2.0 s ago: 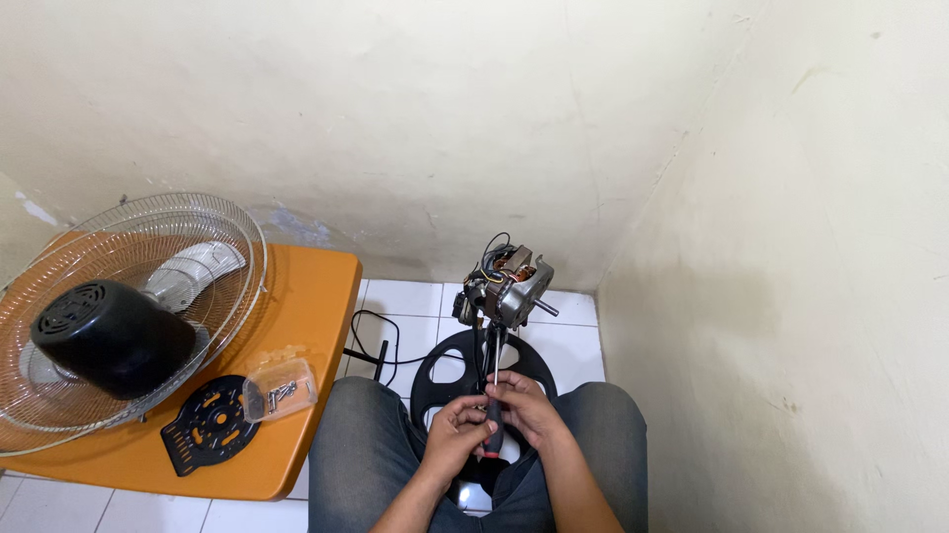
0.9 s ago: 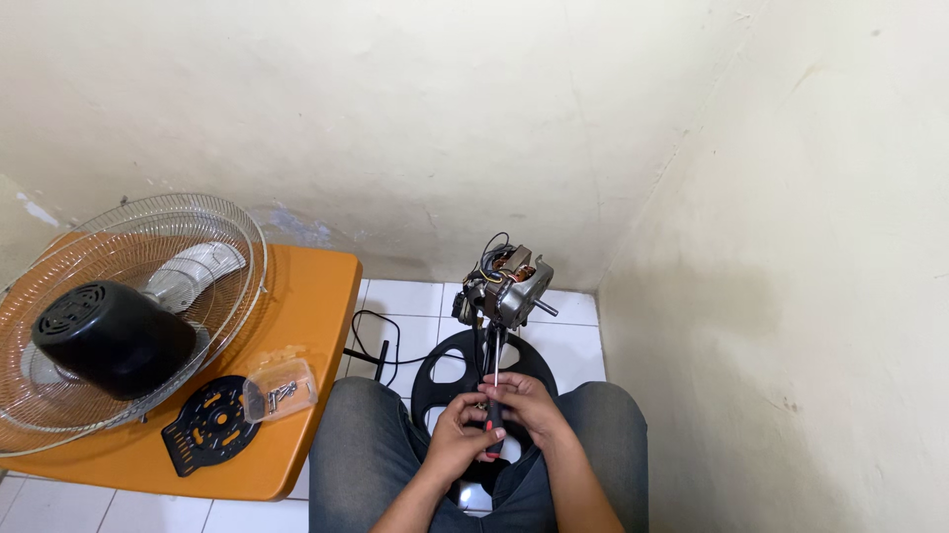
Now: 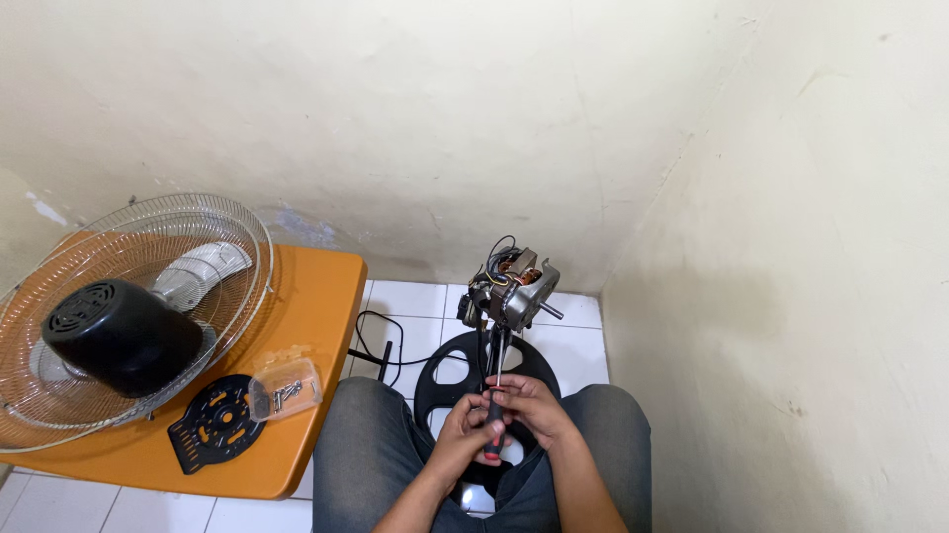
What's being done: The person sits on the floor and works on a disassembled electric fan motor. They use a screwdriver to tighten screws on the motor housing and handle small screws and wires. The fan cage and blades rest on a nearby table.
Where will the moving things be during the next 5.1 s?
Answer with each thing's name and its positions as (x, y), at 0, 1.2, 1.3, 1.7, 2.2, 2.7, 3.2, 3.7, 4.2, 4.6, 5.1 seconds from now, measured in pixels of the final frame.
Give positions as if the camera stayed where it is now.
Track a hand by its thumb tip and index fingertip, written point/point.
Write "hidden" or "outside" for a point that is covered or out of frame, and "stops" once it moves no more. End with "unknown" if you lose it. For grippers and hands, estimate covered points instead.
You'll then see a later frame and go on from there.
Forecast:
left hand: (498, 424)/(493, 410) (502, 429)/(498, 413) (497, 426)/(494, 405) (498, 424)/(493, 409) (488, 414)/(485, 408) (487, 418)/(504, 413) (490, 422)/(490, 409) (483, 417)/(483, 401) (494, 417)/(484, 401) (503, 426)/(495, 402) (474, 410)/(482, 394)

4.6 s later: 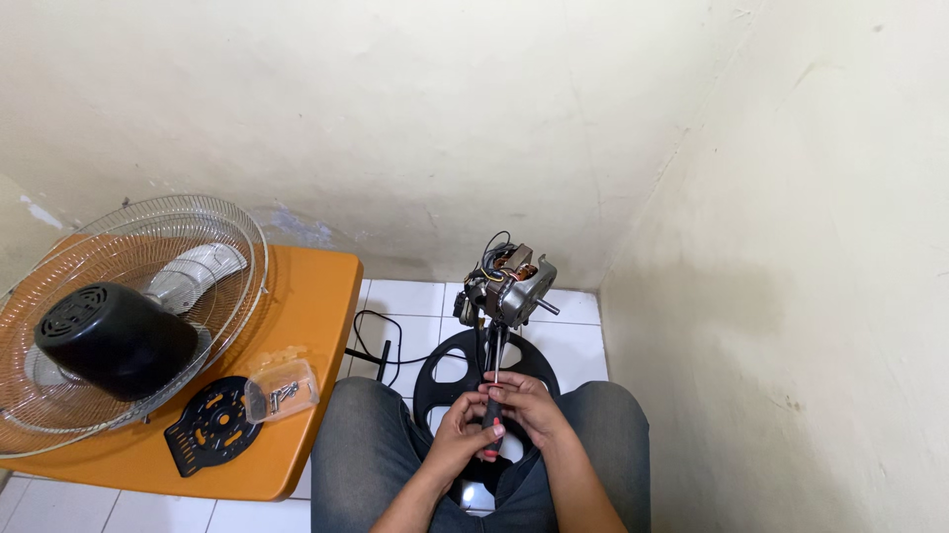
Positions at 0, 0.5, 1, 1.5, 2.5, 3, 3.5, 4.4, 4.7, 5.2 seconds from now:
left hand: (502, 426)/(493, 401) (473, 410)/(481, 394) (484, 415)/(480, 399) (504, 428)/(494, 406) (490, 423)/(482, 401) (502, 432)/(492, 402) (495, 424)/(484, 407) (497, 429)/(484, 406) (485, 419)/(481, 403) (487, 423)/(473, 405)
right hand: (493, 391)/(486, 377) (494, 388)/(482, 375) (491, 387)/(481, 379) (490, 391)/(487, 377) (494, 386)/(483, 374) (488, 393)/(483, 377) (489, 397)/(484, 382) (486, 401)/(482, 386) (480, 402)/(478, 400) (487, 402)/(473, 395)

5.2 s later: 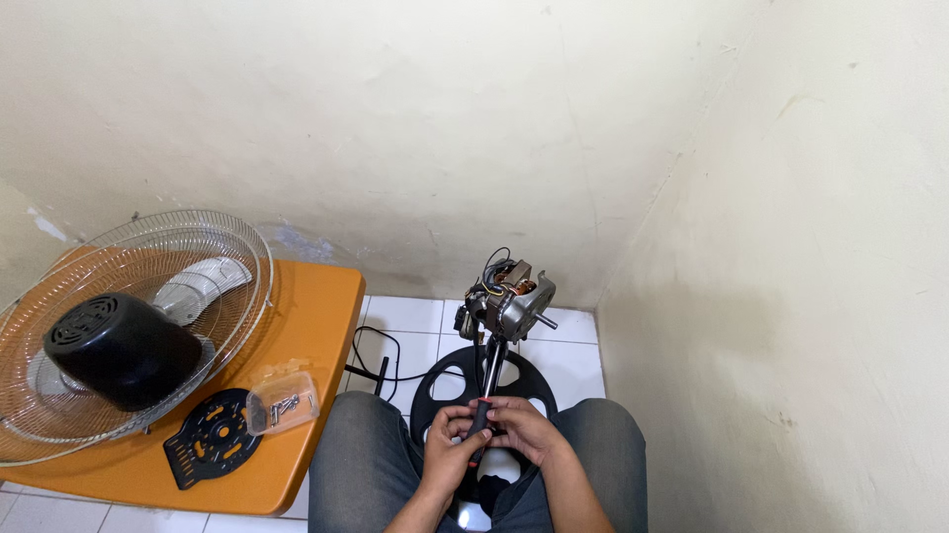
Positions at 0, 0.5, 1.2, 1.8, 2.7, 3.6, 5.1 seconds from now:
left hand: (487, 432)/(473, 414) (486, 424)/(488, 418) (493, 434)/(486, 414) (492, 432)/(483, 415) (500, 441)/(491, 419) (496, 433)/(495, 414) (499, 437)/(495, 413)
right hand: (488, 411)/(474, 404) (485, 407)/(487, 400) (493, 402)/(480, 391) (493, 407)/(483, 396) (490, 403)/(489, 388) (498, 405)/(484, 383) (493, 396)/(490, 389)

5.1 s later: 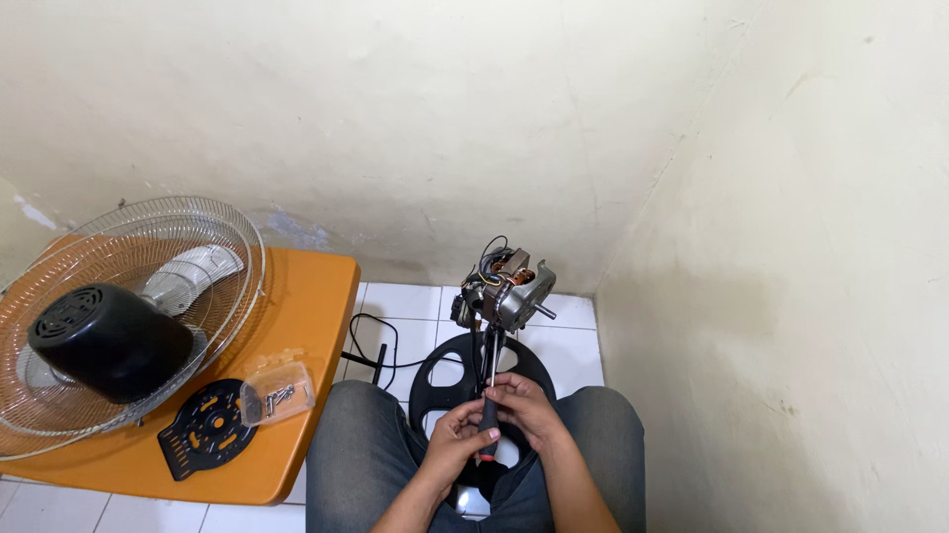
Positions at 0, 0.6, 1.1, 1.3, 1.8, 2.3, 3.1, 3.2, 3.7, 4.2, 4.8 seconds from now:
left hand: (497, 430)/(493, 406) (498, 427)/(496, 409) (495, 425)/(490, 408) (503, 434)/(496, 405) (498, 427)/(494, 407) (481, 416)/(488, 406) (494, 421)/(492, 407) stops

